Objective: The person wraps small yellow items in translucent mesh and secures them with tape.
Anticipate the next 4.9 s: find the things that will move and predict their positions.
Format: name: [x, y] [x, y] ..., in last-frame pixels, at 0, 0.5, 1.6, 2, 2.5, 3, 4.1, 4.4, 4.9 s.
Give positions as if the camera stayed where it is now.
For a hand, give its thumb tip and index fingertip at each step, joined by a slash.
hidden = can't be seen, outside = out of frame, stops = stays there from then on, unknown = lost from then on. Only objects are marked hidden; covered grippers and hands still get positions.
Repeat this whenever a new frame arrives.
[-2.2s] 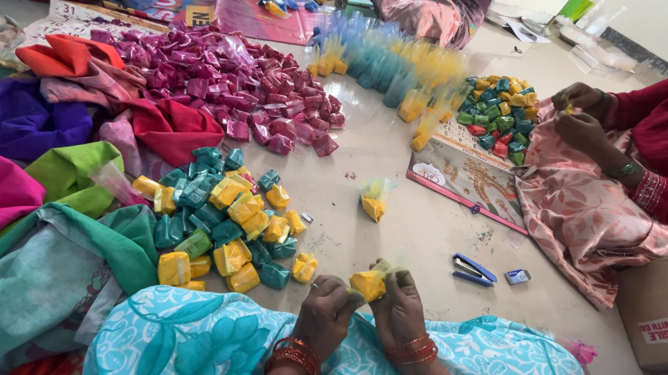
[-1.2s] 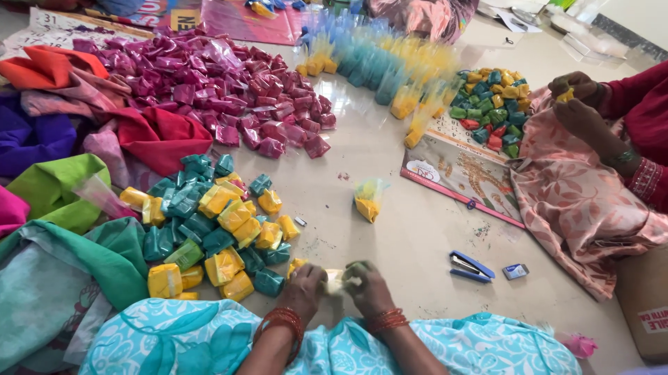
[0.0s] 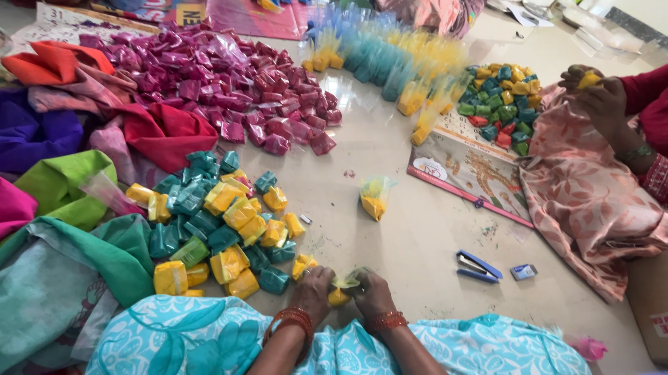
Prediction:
left hand: [326, 288]/[330, 280] [322, 287]/[328, 275] [322, 290]/[326, 282] [334, 285]/[337, 276] [326, 289]/[330, 283] [322, 285]/[325, 279] [323, 289]/[328, 278] [323, 295]/[329, 284] [328, 303]/[331, 291]
right hand: [347, 289]/[352, 280] [346, 291]/[352, 278] [355, 290]/[355, 283] [355, 281]/[354, 274] [353, 290]/[348, 277] [349, 288]/[349, 277] [355, 290]/[351, 281] [354, 297]/[352, 287] [354, 301]/[352, 292]

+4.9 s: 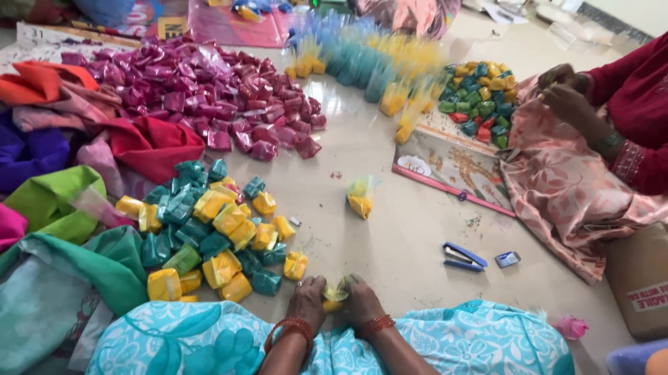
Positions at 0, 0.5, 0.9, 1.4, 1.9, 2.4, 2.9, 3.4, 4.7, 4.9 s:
left hand: [321, 299]/[323, 288] [328, 279]/[326, 279] [324, 273]/[327, 275] [329, 276]/[333, 278] [325, 276]/[328, 274] [321, 280]/[330, 274] [324, 281]/[327, 271] [324, 279]/[326, 273] [326, 291]/[325, 285] [323, 292]/[322, 284]
right hand: [345, 296]/[343, 288] [340, 280]/[339, 279] [342, 274]/[342, 263] [343, 279]/[335, 272] [344, 277]/[340, 267] [350, 276]/[348, 271] [344, 278]/[340, 270] [344, 281]/[341, 274] [340, 294]/[336, 288] [337, 295]/[336, 289]

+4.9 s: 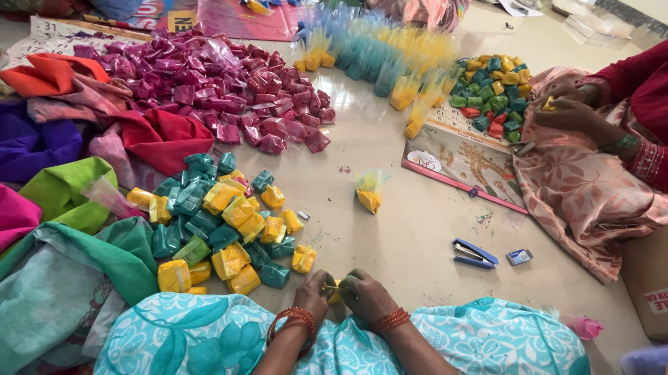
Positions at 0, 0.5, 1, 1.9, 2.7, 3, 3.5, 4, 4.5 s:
small yellow packet in clear plastic: [334, 294] [334, 296] [333, 291] [339, 293] [339, 302] [338, 306] [330, 275] [192, 234] [192, 234]
blue stapler: [474, 254] [474, 254] [474, 254] [376, 264] [343, 288] [345, 294] [368, 271] [442, 241] [442, 241]
left hand: [330, 290]/[329, 283] [330, 290]/[329, 287] [331, 290]/[328, 287] [332, 290]/[329, 288] [332, 294]/[334, 295] [331, 298]/[334, 296] [315, 282]/[319, 278] [327, 288]/[321, 270] [337, 311]/[338, 300]
right hand: [343, 294]/[342, 287] [343, 295]/[339, 289] [343, 291]/[344, 289] [374, 276]/[380, 261] [343, 305]/[349, 287] [344, 309]/[350, 294] [359, 285]/[362, 268] [371, 202]/[371, 174] [408, 189]/[408, 185]

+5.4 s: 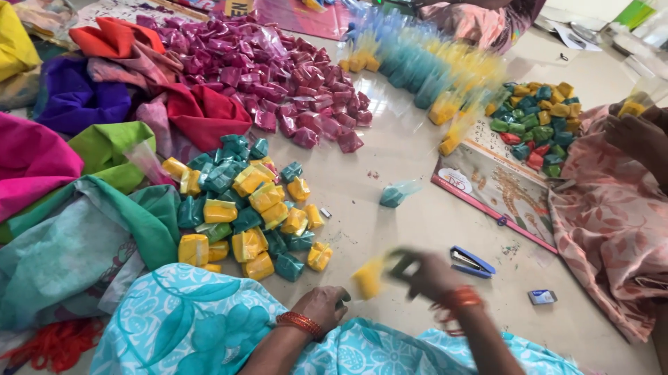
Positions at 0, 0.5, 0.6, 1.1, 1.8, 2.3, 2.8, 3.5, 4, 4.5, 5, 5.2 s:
small yellow packet in clear plastic: [368, 278] [402, 260] [388, 280] [412, 262] [413, 257] [370, 282] [375, 290] [357, 292] [380, 305] [392, 314] [397, 311] [402, 311]
left hand: [345, 308]/[345, 300] [338, 301]/[337, 297] [339, 300]/[338, 296] [339, 301]/[338, 297] [342, 299]/[341, 295] [345, 296]/[340, 289] [365, 297]/[357, 268] [357, 269]/[366, 261] [378, 280]/[391, 277] [387, 287]/[390, 287] [391, 294]/[389, 291] [388, 301]/[388, 298]
right hand: [392, 272]/[389, 260] [428, 258]/[412, 255] [398, 292]/[392, 275] [443, 262]/[434, 256] [444, 255]/[434, 246] [382, 287]/[391, 268] [384, 276]/[382, 280] [397, 280]/[385, 263] [400, 277]/[404, 272] [404, 273]/[404, 265] [405, 266]/[411, 261] [405, 269]/[409, 264]

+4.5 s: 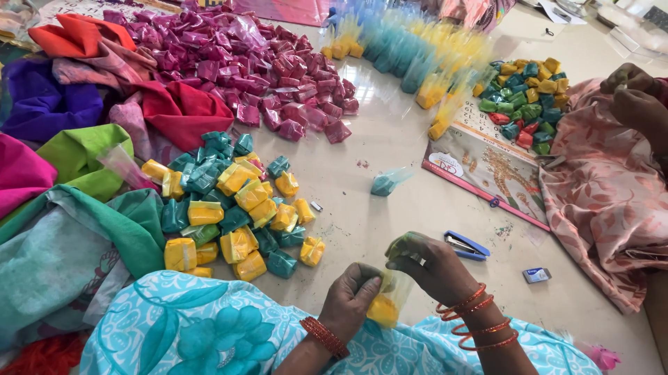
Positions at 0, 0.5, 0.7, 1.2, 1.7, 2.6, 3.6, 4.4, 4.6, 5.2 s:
small yellow packet in clear plastic: [383, 307] [388, 304] [393, 304] [385, 300] [364, 292] [364, 284] [377, 276] [375, 273] [382, 276] [355, 273]
left hand: [377, 280]/[381, 279] [382, 287]/[379, 285] [379, 295]/[379, 292] [376, 271]/[379, 272] [350, 260]/[355, 258] [367, 265]/[369, 264] [366, 265]/[375, 257] [391, 279]/[374, 255] [380, 268]/[373, 256] [348, 262]/[344, 260]
right hand: [393, 266]/[392, 257] [394, 258]/[400, 252] [394, 261]/[398, 255] [421, 232]/[415, 219] [381, 282]/[380, 275] [381, 279]/[382, 274] [414, 256]/[403, 246] [413, 258]/[408, 248] [412, 258]/[408, 248] [375, 271]/[373, 257]

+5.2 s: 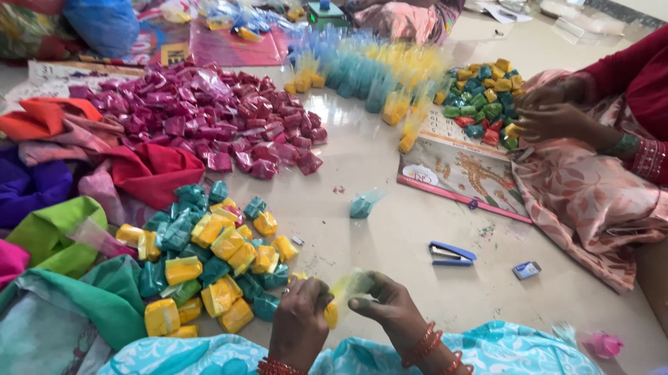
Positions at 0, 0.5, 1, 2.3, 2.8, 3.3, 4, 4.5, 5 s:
small yellow packet in clear plastic: [334, 307] [340, 305] [336, 306] [344, 315] [333, 310] [332, 312] [335, 312] [337, 318] [338, 324]
left hand: [326, 297]/[321, 296] [335, 294]/[328, 292] [325, 296]/[319, 296] [335, 304]/[331, 300] [329, 302]/[322, 299] [331, 306]/[321, 302] [328, 312]/[324, 304] [324, 315]/[326, 306] [323, 319]/[326, 313]
right hand: [353, 301]/[351, 287] [361, 286]/[358, 281] [346, 300]/[345, 295] [359, 292]/[360, 285] [345, 302]/[348, 300] [342, 303]/[345, 298] [346, 308]/[347, 297] [344, 315]/[348, 301] [342, 323]/[347, 311]

